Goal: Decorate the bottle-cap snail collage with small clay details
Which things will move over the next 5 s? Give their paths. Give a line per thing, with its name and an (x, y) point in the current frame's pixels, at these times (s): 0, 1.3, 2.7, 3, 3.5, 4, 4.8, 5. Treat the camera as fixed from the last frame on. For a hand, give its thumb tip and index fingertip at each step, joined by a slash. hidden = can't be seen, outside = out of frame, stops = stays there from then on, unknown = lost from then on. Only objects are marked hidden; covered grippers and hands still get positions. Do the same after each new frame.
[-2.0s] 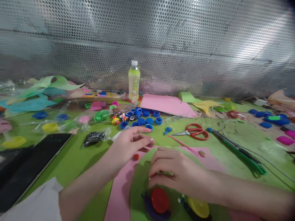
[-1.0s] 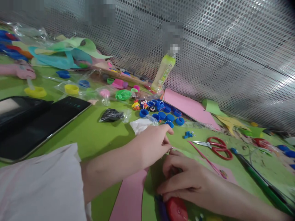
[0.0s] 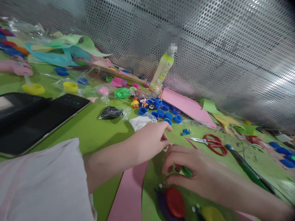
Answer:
tiny white clay ball: hidden hidden (182, 140) (182, 137) hidden hidden (184, 148) (181, 179)
left hand: (169, 142)/(174, 132) (170, 142)/(173, 133) (192, 142)/(184, 143) (190, 139)/(180, 140) (189, 139)/(182, 142) (200, 145)/(185, 144) (180, 121)/(174, 127) (179, 129)/(175, 137)
right hand: (167, 179)/(167, 181) (188, 195)/(174, 198) (187, 142)/(184, 140) (188, 142)/(185, 139) (189, 143)/(185, 142) (189, 144)/(188, 142) (187, 156)/(186, 158) (176, 179)/(181, 185)

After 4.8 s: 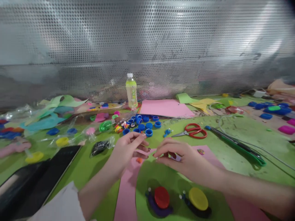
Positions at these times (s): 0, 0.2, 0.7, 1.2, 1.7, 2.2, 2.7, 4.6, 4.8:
small bag of white clay: (124, 143) (124, 143) (124, 143) (124, 143) hidden hidden hidden (125, 139) (137, 140)
tiny white clay ball: (153, 155) (151, 181) (142, 195) (142, 197) (144, 196) stops
left hand: (147, 134)/(146, 140) (149, 140)/(150, 148) (145, 145)/(146, 151) (147, 146)/(147, 150) (146, 146)/(147, 151) (147, 146)/(145, 151) (146, 146)/(145, 152) (132, 139)/(132, 132) (139, 139)/(143, 132)
right hand: (158, 160)/(155, 162) (150, 182)/(151, 185) (145, 194)/(144, 197) (149, 193)/(145, 201) (150, 191)/(145, 201) (151, 188)/(149, 196) (165, 181)/(149, 196) (188, 191)/(171, 189) (171, 144)/(160, 131)

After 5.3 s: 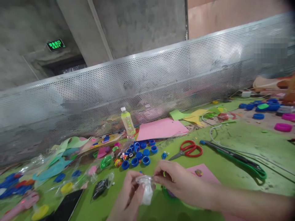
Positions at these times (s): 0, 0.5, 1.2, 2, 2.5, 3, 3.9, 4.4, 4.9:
small bag of white clay: (146, 189) (147, 195) (134, 193) (106, 175) (107, 173) stops
small bag of black clay: (102, 187) (102, 187) (102, 187) (102, 187) (106, 183) (116, 171) (144, 200) (143, 200) (146, 201)
left hand: (143, 180)/(146, 183) (146, 183)/(148, 189) (130, 173)/(130, 184) (106, 168)/(104, 165) (113, 191)/(114, 176) (123, 173)/(122, 162) outside/(148, 172) (166, 220)/(146, 172) (160, 218)/(148, 175)
right hand: (157, 177)/(157, 183) (160, 181)/(160, 186) (158, 182)/(149, 177) unknown

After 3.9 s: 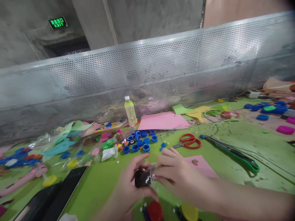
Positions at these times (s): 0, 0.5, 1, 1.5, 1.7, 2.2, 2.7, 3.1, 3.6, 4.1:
small bag of black clay: (143, 177) (143, 177) (145, 177) (145, 177) (147, 179) (142, 182) (143, 184) (144, 183) (143, 186) (144, 181)
left hand: (159, 198)/(148, 155) (161, 194)/(147, 155) (157, 192)/(148, 157) (155, 191)/(149, 159) (155, 191)/(151, 163) (144, 167)/(153, 170) (152, 167)/(153, 174) (151, 166)/(154, 174) (142, 164)/(158, 174) (157, 201)/(156, 174)
right hand: (154, 173)/(158, 184) (154, 170)/(150, 174) (154, 169)/(153, 171) (155, 164)/(156, 167) (155, 164)/(158, 166) (155, 170)/(153, 172) (154, 168)/(148, 170) (156, 170)/(151, 171) (154, 179)/(152, 183) (156, 182)/(154, 186)

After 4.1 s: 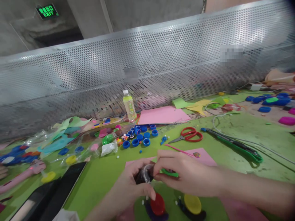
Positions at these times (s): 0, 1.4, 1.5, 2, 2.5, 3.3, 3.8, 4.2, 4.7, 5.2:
small bag of black clay: (145, 175) (144, 178) (146, 177) (139, 167) (139, 168) (140, 163) (138, 165) (141, 170) stops
left hand: (159, 194)/(157, 168) (150, 198)/(156, 162) (156, 197)/(156, 163) (153, 173)/(152, 158) (146, 177)/(152, 161) (149, 167)/(151, 156) (150, 172)/(149, 157) (154, 180)/(153, 160) (153, 184)/(152, 160) (155, 180)/(153, 160)
right hand: (158, 176)/(155, 180) (153, 176)/(152, 175) (154, 175)/(156, 172) (165, 162)/(171, 165) (173, 152)/(179, 164) (176, 172)/(181, 174) (183, 190)/(182, 192) (184, 192)/(188, 194) (183, 188)/(186, 195) (181, 174)/(182, 184)

